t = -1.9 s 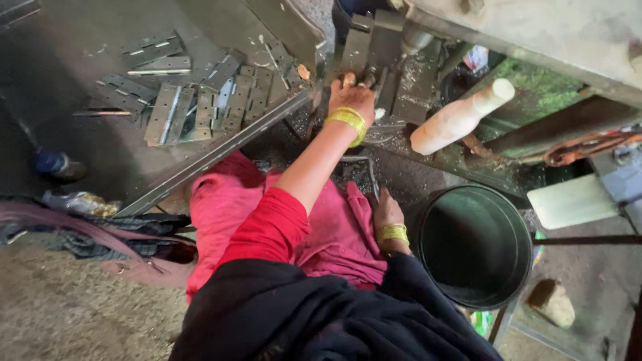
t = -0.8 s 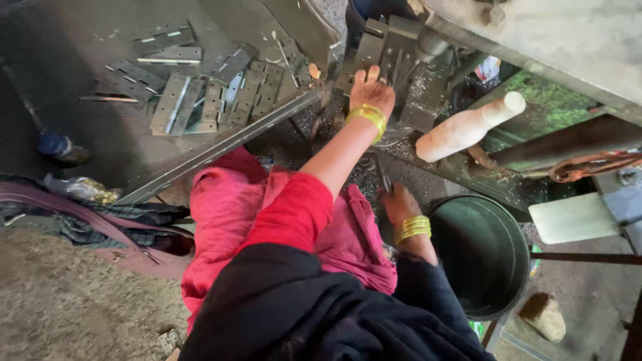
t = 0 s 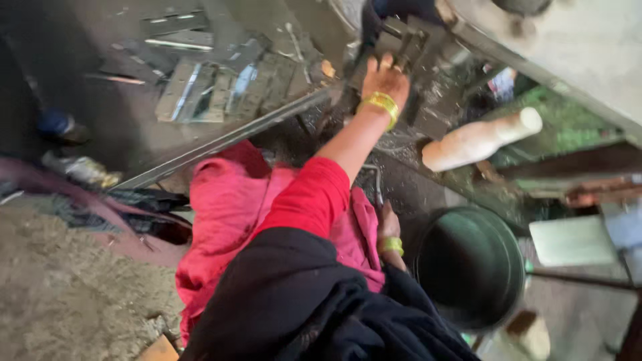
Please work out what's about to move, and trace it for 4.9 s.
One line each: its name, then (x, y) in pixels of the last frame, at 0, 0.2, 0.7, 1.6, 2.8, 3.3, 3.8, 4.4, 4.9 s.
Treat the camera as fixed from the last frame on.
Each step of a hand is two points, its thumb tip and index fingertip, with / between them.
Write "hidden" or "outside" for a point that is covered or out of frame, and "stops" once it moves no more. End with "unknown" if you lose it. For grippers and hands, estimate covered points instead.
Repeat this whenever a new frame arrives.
dark steel hinge: (404, 55) (346, 71) (249, 53) hidden (205, 64) stops
steel hinge with a rusty orange leaf: (186, 91) (186, 91) (186, 91) (368, 154) (169, 101) stops
grey steel hinge: (248, 52) (248, 52) hidden hidden (352, 49) (352, 7) (376, 83) (393, 97) (396, 93)
bent metal machine lever: (378, 187) (386, 180) hidden hidden (384, 171) (378, 173) (380, 174) (377, 188) (376, 187)
left hand: (395, 88)/(397, 84) (332, 99)/(337, 82) (203, 22)/(217, 40) (339, 149)/(343, 140) (338, 82)/(345, 55) (335, 58)/(343, 41) (361, 101)/(376, 79) (386, 125)/(383, 110) (381, 119)/(388, 102)
right hand: (378, 209)/(388, 207) (394, 193)/(407, 187) (414, 169)/(422, 159) (372, 157)/(376, 143) (378, 178)/(394, 166) (371, 189)/(384, 174) (368, 188)/(389, 170) (375, 206)/(384, 195) (382, 201)/(386, 198)

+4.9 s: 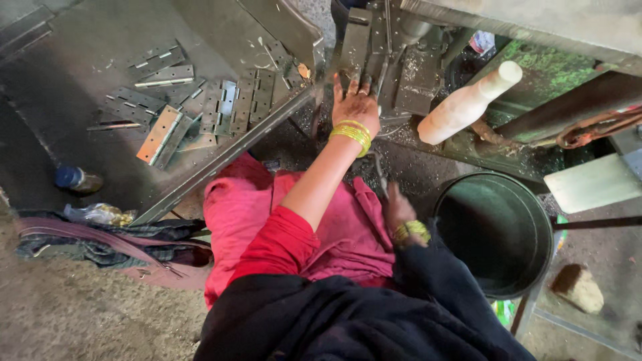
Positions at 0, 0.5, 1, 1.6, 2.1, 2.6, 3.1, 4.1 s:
grey steel hinge: (375, 78) (377, 66) (378, 53) (380, 43) (391, 49) (373, 88) (377, 70) (384, 39)
bent metal machine lever: (381, 174) (379, 174) (381, 175) (384, 167) (383, 157) (382, 145) (389, 169) (386, 170)
left hand: (368, 107)/(372, 89) (371, 95)/(371, 90) (372, 81)/(374, 69) (376, 85)/(374, 70) (396, 85)/(394, 78) (366, 115)/(367, 113) (369, 102)/(368, 104) (380, 70)/(374, 68)
right hand: (390, 187)/(394, 183) (384, 189)/(390, 176) (380, 191)/(390, 181) (386, 188)/(404, 178) (412, 134)/(429, 119) (395, 158)/(405, 144) (393, 182)/(397, 181) (384, 186)/(396, 185)

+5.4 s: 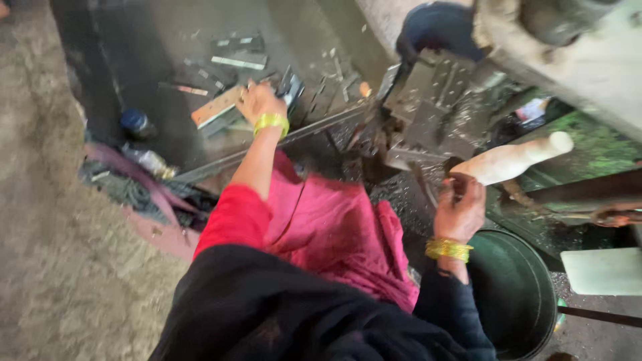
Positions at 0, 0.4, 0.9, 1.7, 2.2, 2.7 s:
grey steel hinge: (281, 92) (264, 95) stops
shiny bluish steel hinge: (292, 95) (434, 115) (431, 114) (432, 113) (436, 97) (445, 80)
bent metal machine lever: (422, 183) (422, 183) (418, 188) (400, 205) (407, 203) (413, 201)
left hand: (280, 96)/(268, 84) (406, 133)/(414, 127) (411, 144)/(409, 144) (411, 139)/(409, 134) (402, 119)/(408, 104) (424, 108)/(424, 96)
right hand: (445, 180)/(455, 173) (439, 184)/(447, 177) (425, 189)/(436, 182) (399, 212)/(401, 218) (397, 219)/(408, 221) (405, 220)/(416, 223)

